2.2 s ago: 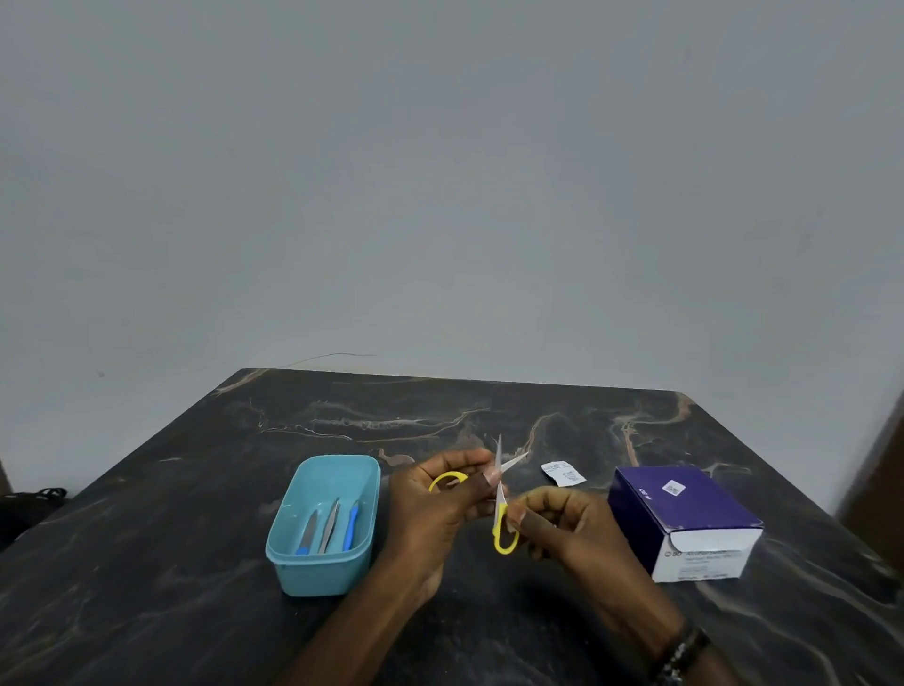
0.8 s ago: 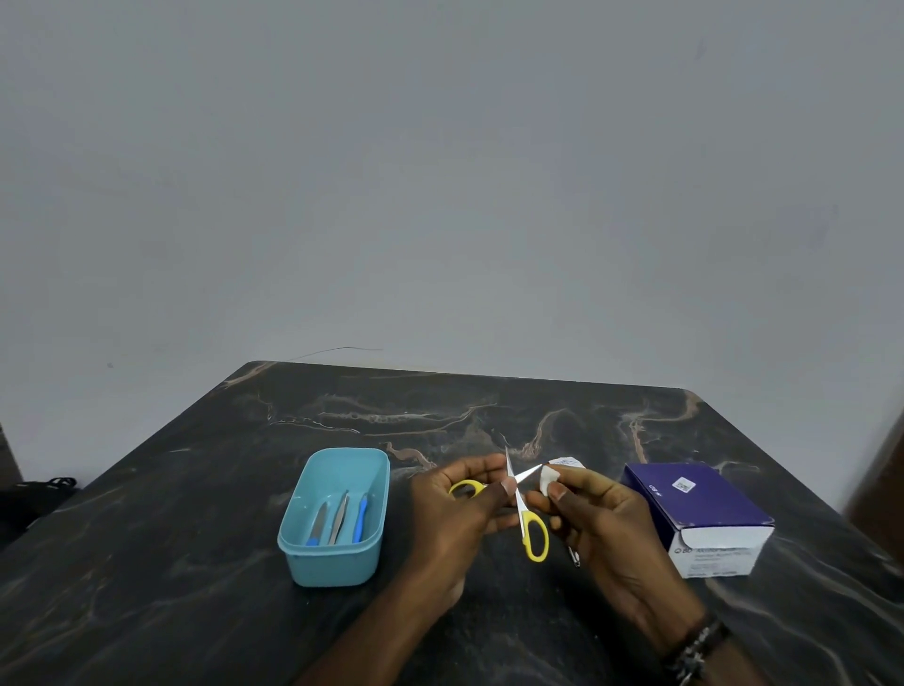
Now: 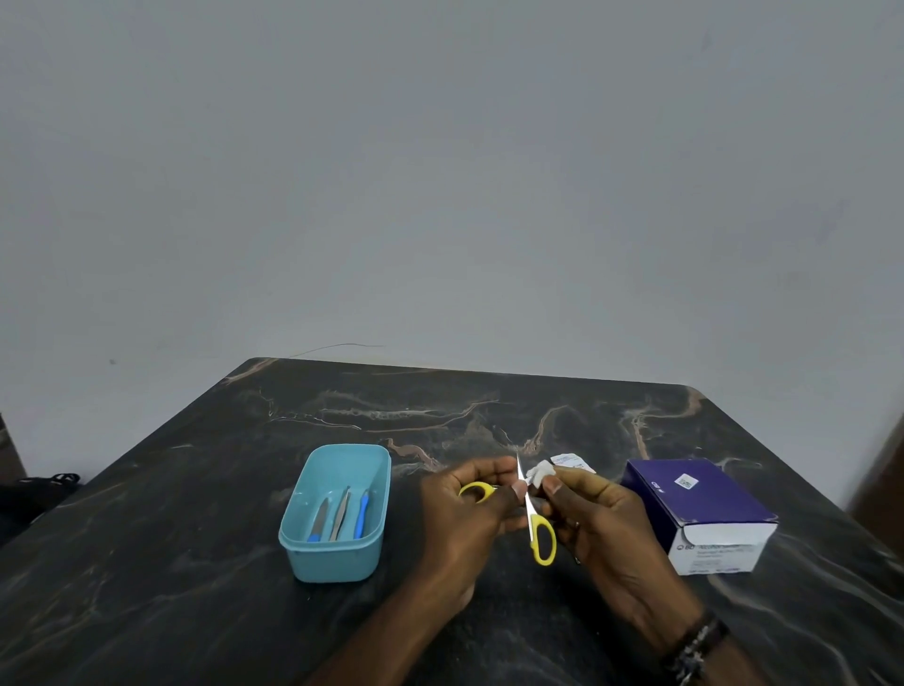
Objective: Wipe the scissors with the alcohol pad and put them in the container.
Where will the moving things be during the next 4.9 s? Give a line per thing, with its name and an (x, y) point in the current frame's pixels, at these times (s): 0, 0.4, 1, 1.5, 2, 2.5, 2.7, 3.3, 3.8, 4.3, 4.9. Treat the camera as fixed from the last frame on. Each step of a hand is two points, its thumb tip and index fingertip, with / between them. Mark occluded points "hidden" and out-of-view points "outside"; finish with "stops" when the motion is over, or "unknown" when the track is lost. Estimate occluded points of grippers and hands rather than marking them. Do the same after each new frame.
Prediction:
yellow-handled scissors: (524, 492) (530, 497) (530, 496) (529, 495) (527, 495) (527, 495) (526, 498) (522, 493) (503, 482) stops
white alcohol pad: (540, 475) (543, 482) (552, 472) (553, 471) (550, 472) (554, 471) (541, 483) (545, 476) (581, 460) (549, 474) (547, 470)
left hand: (526, 485)/(517, 464) (534, 493)/(530, 473) (525, 490)/(529, 470) (522, 490)/(527, 469) (521, 491)/(526, 468) (519, 491)/(525, 472) (522, 493)/(523, 472) (523, 483)/(531, 487) (512, 470)/(508, 478) (516, 481)/(520, 482) (517, 477)/(517, 482)
right hand: (546, 485)/(533, 477) (535, 489)/(521, 496) (543, 477)/(529, 489) (545, 478)/(530, 488) (546, 480)/(528, 489) (547, 478)/(536, 491) (532, 486)/(525, 506) (536, 480)/(526, 495) (572, 462)/(564, 465) (547, 478)/(533, 476) (551, 477)/(532, 475)

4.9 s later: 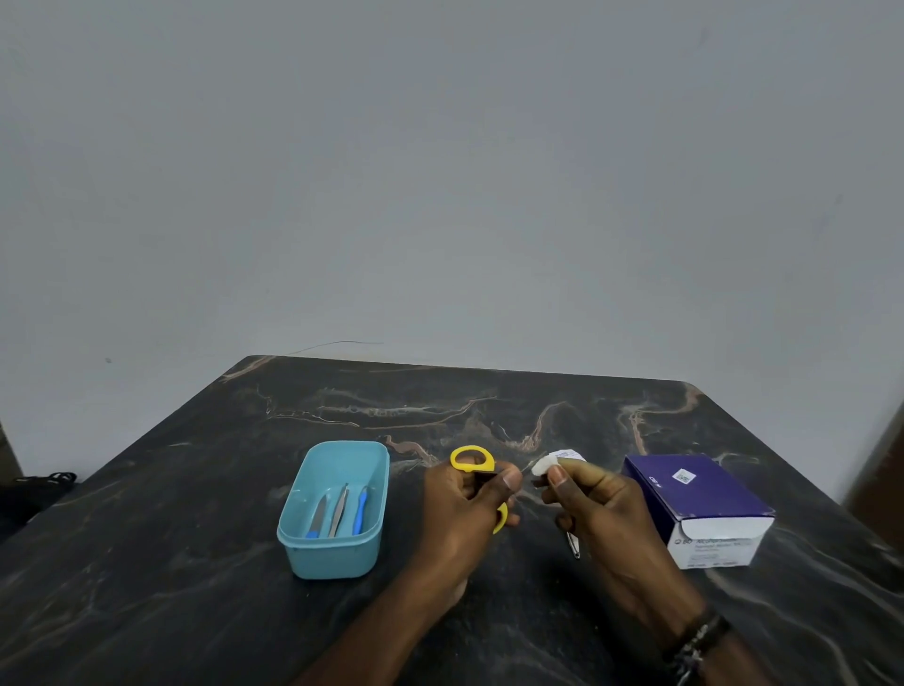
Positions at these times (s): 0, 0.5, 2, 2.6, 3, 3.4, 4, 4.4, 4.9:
yellow-handled scissors: (507, 481) (516, 488) (516, 488) (518, 490) (518, 493) (518, 491) (533, 471) (521, 464) (491, 456)
white alcohol pad: (545, 465) (538, 474) (542, 474) (542, 475) (545, 476) (549, 474) (554, 470) (549, 471) (566, 464)
left hand: (515, 473)/(515, 478) (525, 482)/(529, 487) (522, 482)/(527, 488) (523, 484)/(527, 494) (522, 485)/(525, 500) (525, 483)/(528, 498) (538, 491)/(529, 484) (529, 480)/(521, 464) (496, 462)/(493, 456)
right hand: (549, 473)/(531, 471) (536, 482)/(520, 483) (538, 487)/(523, 479) (536, 487)/(523, 487) (537, 482)/(524, 492) (537, 484)/(529, 496) (552, 471)/(539, 477) (536, 476)/(523, 476) (555, 468)/(544, 473)

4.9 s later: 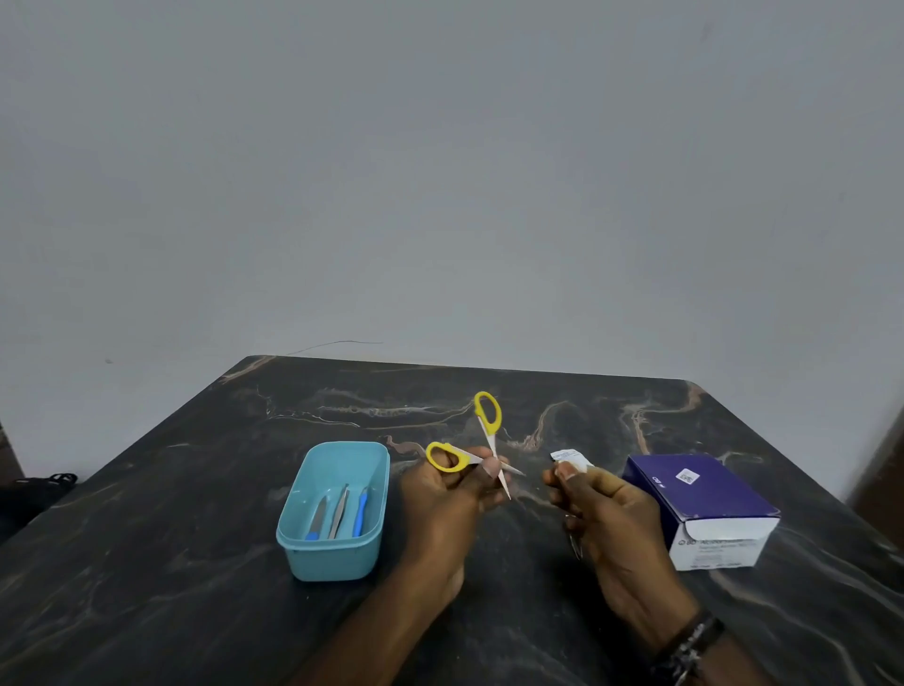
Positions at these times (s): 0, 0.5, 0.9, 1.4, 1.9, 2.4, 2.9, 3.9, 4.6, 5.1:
yellow-handled scissors: (492, 457) (518, 481) (524, 489) (522, 486) (523, 486) (524, 486) (523, 487) (520, 483) (525, 479) (530, 487)
white alcohol pad: (568, 464) (539, 481) (538, 480) (544, 477) (542, 478) (541, 479) (540, 481) (547, 479) (536, 470) (536, 474)
left hand: (497, 463)/(494, 457) (515, 481)/(507, 465) (524, 488)/(519, 479) (517, 482)/(513, 475) (519, 483)/(515, 474) (519, 483)/(516, 475) (518, 481)/(515, 474) (518, 479)/(510, 469) (522, 484)/(514, 472) (532, 489)/(526, 475)
right hand: (557, 469)/(546, 474) (533, 484)/(512, 486) (530, 485)/(510, 489) (548, 484)/(536, 481) (546, 482)/(531, 479) (544, 482)/(530, 483) (542, 482)/(527, 486) (543, 480)/(528, 494) (560, 477)/(530, 480) (540, 477)/(516, 486)

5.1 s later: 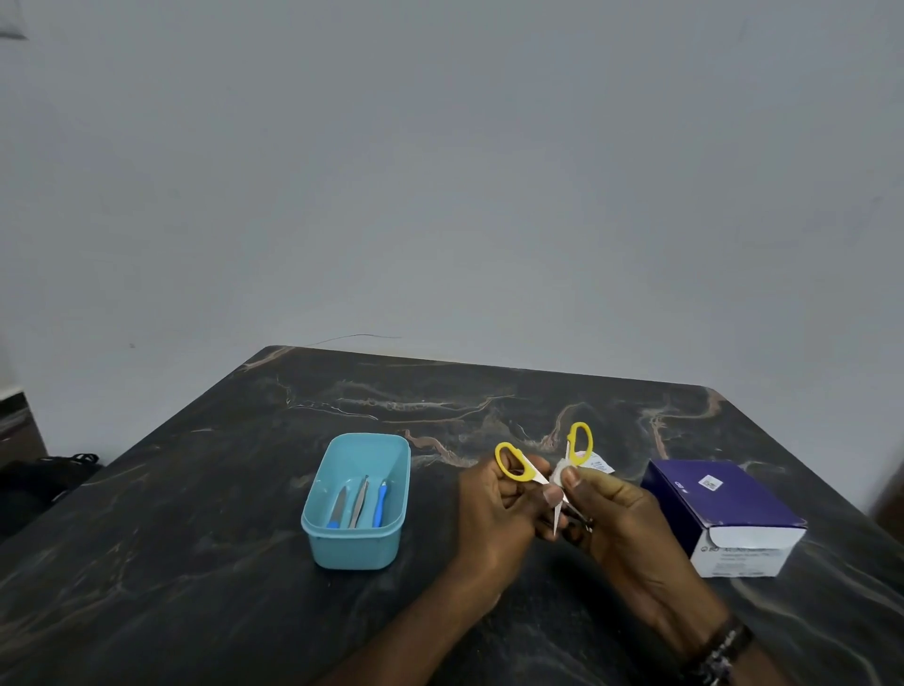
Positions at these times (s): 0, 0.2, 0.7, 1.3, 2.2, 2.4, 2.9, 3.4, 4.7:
yellow-handled scissors: (554, 485) (554, 487) (551, 490) (552, 489) (547, 481) (526, 469) (508, 456) (519, 461) (537, 491)
white alcohol pad: (561, 472) (563, 473) (561, 477) (564, 478) (587, 463) (576, 470) (554, 487) (576, 478) (542, 516)
left hand: (555, 488)/(550, 473) (552, 486)/(551, 472) (552, 488)/(551, 477) (554, 492)/(555, 479) (546, 482)/(539, 455) (524, 462)/(515, 446) (516, 455)/(508, 452) (523, 461)/(524, 457) (522, 498)/(530, 446)
right hand: (565, 476)/(540, 484) (562, 482)/(543, 489) (560, 485)/(540, 498) (567, 478)/(550, 481) (586, 466)/(571, 472) (573, 476)/(557, 482) (548, 485)/(544, 504) (575, 473)/(566, 489) (539, 509)/(538, 525)

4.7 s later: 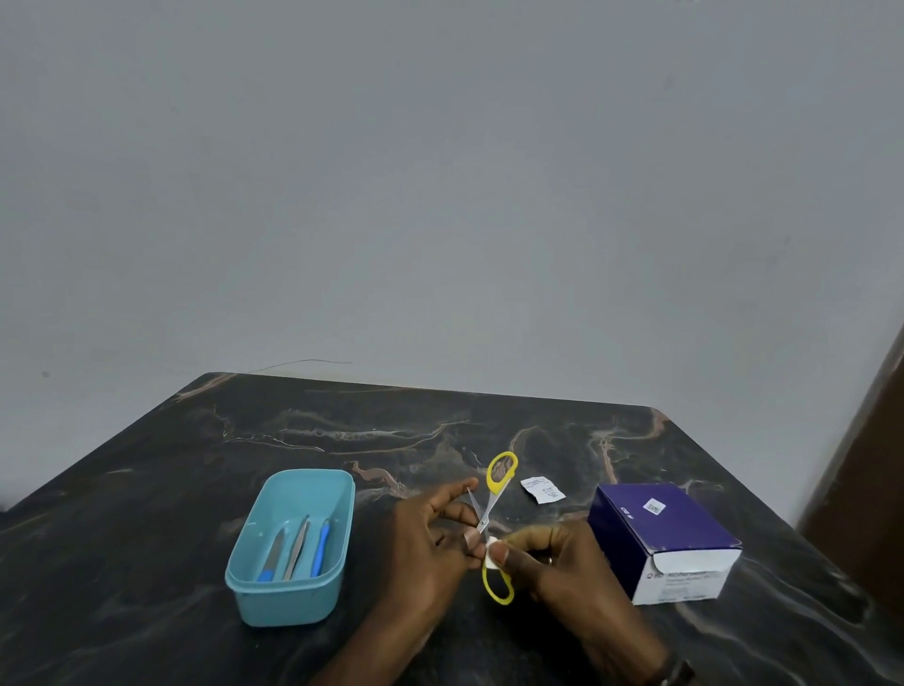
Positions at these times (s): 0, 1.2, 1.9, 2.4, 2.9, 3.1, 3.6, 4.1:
yellow-handled scissors: (486, 525) (517, 535) (520, 544) (521, 543) (521, 550) (511, 538) (469, 501) (459, 501)
white alcohol pad: (492, 552) (515, 511) (537, 497) (535, 492) (545, 490) (544, 490) (515, 515) (494, 532)
left hand: (471, 533)/(479, 478) (508, 540)/(504, 504) (509, 552)/(507, 521) (512, 553)/(510, 520) (508, 560)/(511, 521) (496, 543)/(499, 502) (474, 494)/(474, 497) (452, 483)/(457, 485)
right hand: (488, 545)/(487, 562) (515, 510)/(504, 524) (535, 494)/(526, 502) (530, 499)/(518, 523) (542, 494)/(527, 508) (544, 494)/(531, 505) (510, 514)/(500, 527) (488, 536)/(482, 551)

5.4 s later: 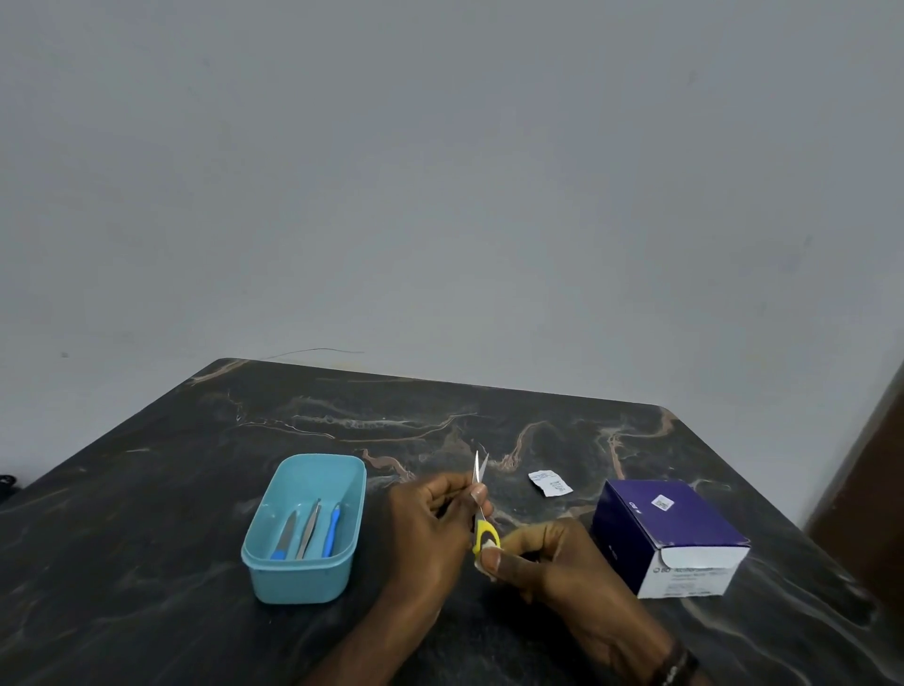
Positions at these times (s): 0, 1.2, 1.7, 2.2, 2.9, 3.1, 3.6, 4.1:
yellow-handled scissors: (480, 509) (486, 521) (509, 500) (504, 493) (525, 515) stops
white alcohol pad: (486, 562) (491, 556) (519, 520) (516, 511) (529, 499) (526, 501) (526, 506) (525, 498)
left hand: (480, 486)/(489, 486) (482, 493)/(494, 503) (506, 503)/(512, 498) (516, 524)/(505, 484) (534, 548)/(529, 513) (531, 547)/(525, 511) (528, 549)/(524, 518) (528, 546)/(535, 521)
right hand: (473, 554)/(477, 567) (484, 531)/(490, 558) (518, 502)/(512, 529) (513, 509)/(501, 517) (531, 494)/(515, 509) (528, 499)/(521, 504) (525, 503)/(512, 518) (520, 498)/(511, 521)

